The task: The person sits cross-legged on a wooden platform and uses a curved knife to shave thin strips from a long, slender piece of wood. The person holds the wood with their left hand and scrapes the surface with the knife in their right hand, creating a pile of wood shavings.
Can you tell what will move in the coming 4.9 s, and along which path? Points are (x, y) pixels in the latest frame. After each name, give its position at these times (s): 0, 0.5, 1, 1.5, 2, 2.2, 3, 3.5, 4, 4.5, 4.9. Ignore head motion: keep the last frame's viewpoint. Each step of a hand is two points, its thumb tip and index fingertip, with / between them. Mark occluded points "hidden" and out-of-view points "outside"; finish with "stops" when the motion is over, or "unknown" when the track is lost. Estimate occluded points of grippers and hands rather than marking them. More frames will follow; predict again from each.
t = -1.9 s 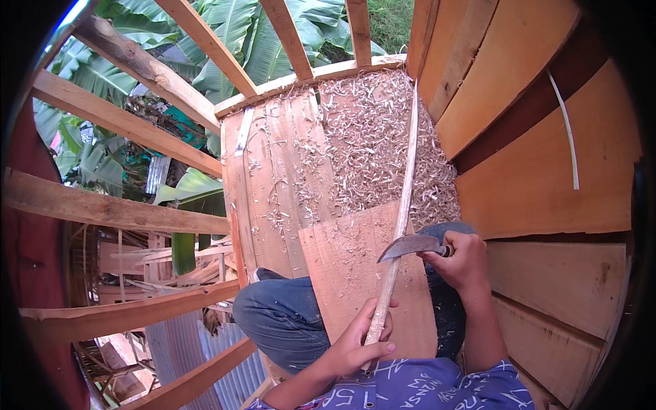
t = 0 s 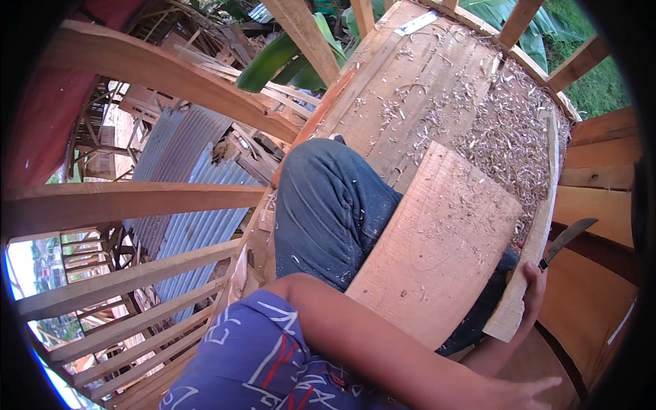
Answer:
long slender piece of wood: (539, 231) (538, 247) (548, 239) (513, 174) (520, 206) (517, 213) (513, 240) (495, 242) (494, 235) (500, 233) (505, 234)
curved knife: (562, 240) (565, 247) (567, 246) (530, 246) (493, 262) (464, 286) (500, 268) (482, 264) (479, 253) (489, 254) (425, 294)
wide flat wooden board: (436, 246) (431, 261) (423, 268) (431, 256) stops
right hand: (530, 266)/(523, 244) (534, 262)/(527, 241) (529, 250)/(529, 233) (507, 266)/(477, 272) (476, 273)/(502, 297) (477, 284)/(496, 303) (481, 285)/(491, 307) (475, 276)/(482, 292) (469, 274)/(478, 287) (483, 274)/(487, 286) (453, 289)/(471, 290)

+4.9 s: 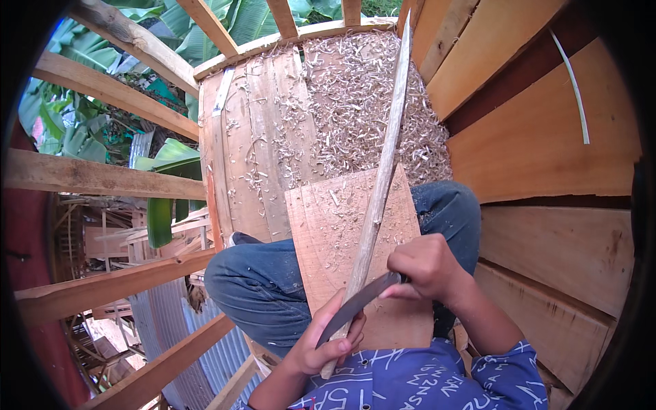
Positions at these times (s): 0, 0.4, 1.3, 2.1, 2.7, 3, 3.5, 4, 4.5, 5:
long slender piece of wood: (378, 197) (372, 193) (375, 196) (373, 192) (393, 195) (396, 198) (390, 198) (362, 190) (374, 181) (372, 185)
curved knife: (364, 297) (364, 271) (409, 150) (410, 180) (371, 277) (374, 288) (361, 297) (370, 234) (359, 274) (365, 232)
left hand: (349, 340)/(363, 310) (347, 337)/(359, 312) (349, 335)/(364, 312) (354, 335)/(362, 303) (361, 339)/(366, 302) (359, 347)/(364, 309) (351, 340)/(364, 305) (334, 333)/(352, 304) (342, 330)/(356, 289) (336, 329)/(349, 298)
right hand: (380, 275)/(406, 256) (379, 273)/(400, 256) (392, 217)/(411, 220) (404, 243)/(420, 247) (392, 272)/(409, 268) (399, 267)/(415, 263) (382, 277)/(408, 267) (394, 235)/(415, 244) (377, 263)/(406, 257) (368, 254)/(399, 249)

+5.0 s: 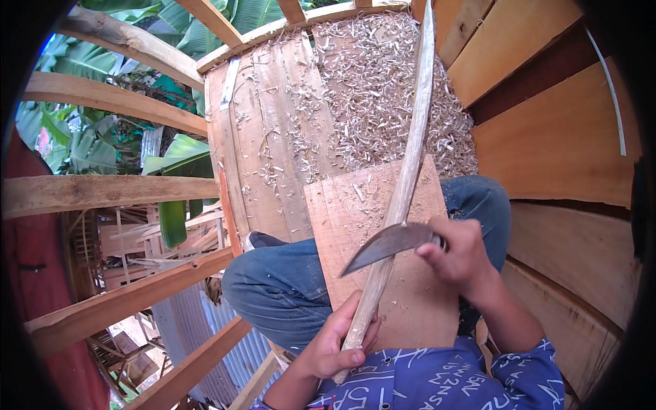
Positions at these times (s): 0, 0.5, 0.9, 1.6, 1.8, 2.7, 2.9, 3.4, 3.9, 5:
long slender piece of wood: (405, 188) (419, 187) (429, 193) (410, 195) (416, 197) (426, 194) (431, 195) (433, 205) (419, 211) (413, 216)
curved knife: (396, 239) (414, 219) (416, 253) (434, 180) (396, 269) (426, 239) (435, 238) (460, 197) (418, 279) (436, 244)
left hand: (366, 347)/(377, 308) (381, 351)/(388, 310) (388, 354)/(390, 312) (372, 341)/(391, 313) (365, 344)/(388, 320) (379, 327)/(383, 284) (382, 332)/(393, 294) (394, 342)/(399, 309) (393, 338)/(385, 304) (395, 342)/(381, 314)
right hand: (400, 264)/(431, 256) (431, 240)/(447, 241) (441, 241)/(451, 246) (430, 233)/(445, 235) (422, 258)/(437, 252) (446, 245)/(458, 250) (453, 232)/(465, 242) (475, 190)/(488, 210) (430, 263)/(446, 270) (447, 234)/(454, 237)

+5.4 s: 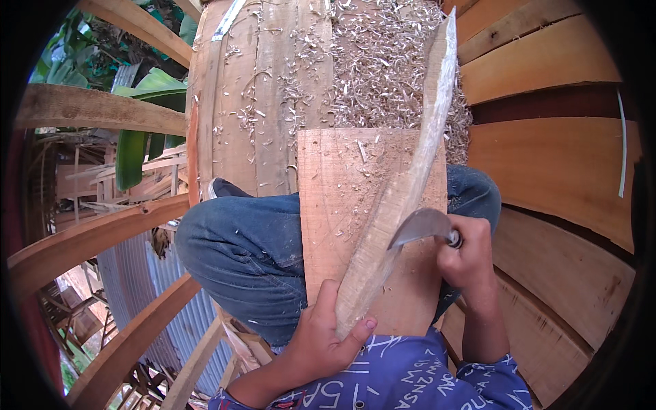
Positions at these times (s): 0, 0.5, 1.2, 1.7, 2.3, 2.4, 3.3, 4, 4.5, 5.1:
long slender piece of wood: (410, 187) (435, 243) (417, 241) (408, 243) (407, 247) (403, 250) (405, 236) (394, 255) (403, 248) (406, 243)
curved knife: (427, 222) (476, 191) (425, 264) (445, 251) (464, 234) (434, 267) (430, 256) (443, 241) (416, 279) (431, 261)
left hand: (376, 322)/(353, 291) (377, 337)/(355, 309) (359, 328)/(340, 310) (360, 319)/(343, 306) (362, 310)/(347, 302) (357, 314)/(343, 305) (365, 297)/(357, 289) (358, 309)/(351, 297) (368, 299)/(359, 289) (367, 308)/(357, 299)
right hand: (447, 230)/(449, 232) (467, 213)/(483, 231) (441, 267)/(467, 278) (451, 257)/(473, 272) (463, 250)/(475, 269) (436, 273)/(458, 289) (427, 274)/(454, 282) (437, 269)/(457, 282) (425, 283)/(453, 294) (446, 263)/(465, 279)

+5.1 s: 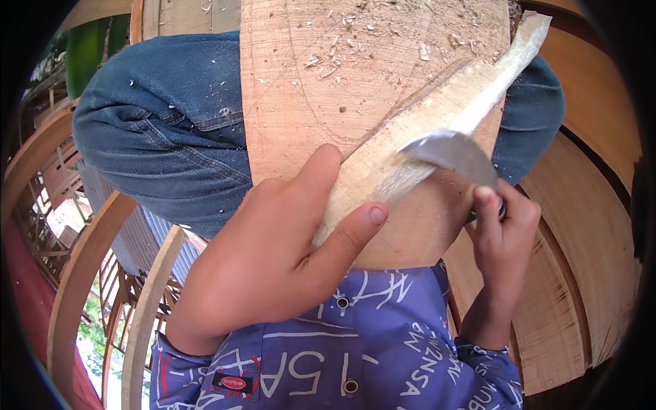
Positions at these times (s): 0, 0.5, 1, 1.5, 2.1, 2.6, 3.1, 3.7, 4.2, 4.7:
long slender piece of wood: (443, 111) (444, 113) (444, 108) (442, 107) (446, 118) (447, 119) (455, 99) (476, 31) outside outside
curved knife: (461, 156) (468, 148) (467, 145) (450, 152) (418, 168) (517, 100) (443, 158) (495, 57) (477, 56) (590, 123)
left hand: (361, 215)/(344, 194) (367, 215)/(346, 187) (373, 212)/(361, 172) (369, 208)/(362, 168) (370, 210)/(363, 170) (373, 213)/(359, 183) (371, 215)/(338, 178) (373, 233)/(346, 193) (346, 211)/(334, 176) (358, 197)/(337, 145)
right hand: (489, 167)/(499, 199) (489, 160)/(495, 192) (469, 171)/(488, 198) (457, 179)/(481, 203) (446, 186)/(472, 208) (508, 138)/(507, 175) (456, 178)/(482, 203) (437, 145)/(406, 99) (462, 163)/(457, 145) (519, 202)/(541, 189)

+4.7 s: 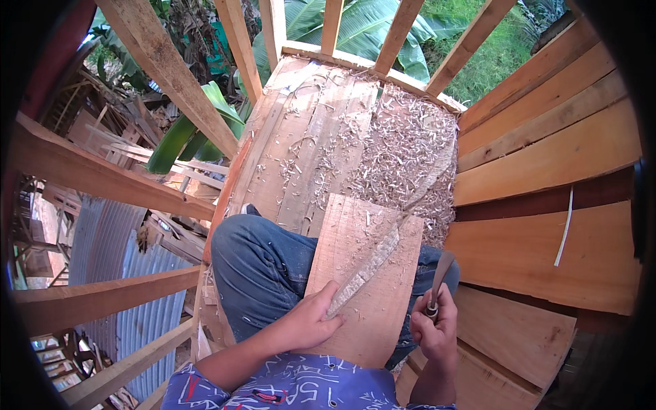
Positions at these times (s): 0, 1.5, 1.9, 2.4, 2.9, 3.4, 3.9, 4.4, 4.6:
long slender piece of wood: (400, 225) (398, 250) (394, 240) (404, 250) (406, 259) (404, 253) (404, 252) (398, 256) (397, 250)
curved knife: (440, 275) (400, 283) (378, 290) (385, 308) (391, 305) (399, 297) (403, 286) (427, 250) (401, 278)
left hand: (345, 319)/(339, 299) (345, 323)/(337, 303) (346, 319)/(334, 300) (352, 332)/(338, 312) (355, 338)/(342, 316) (350, 333)/(341, 308) (348, 331)/(340, 307) (342, 333)/(334, 309) (344, 328)/(335, 305)
right hand: (409, 312)/(418, 306) (400, 311)/(390, 310) (390, 312)/(389, 306) (395, 315)/(413, 322) (406, 301)/(423, 314) (399, 303)/(422, 312) (393, 302)/(418, 311) (415, 275)/(428, 292) (410, 284)/(421, 300)

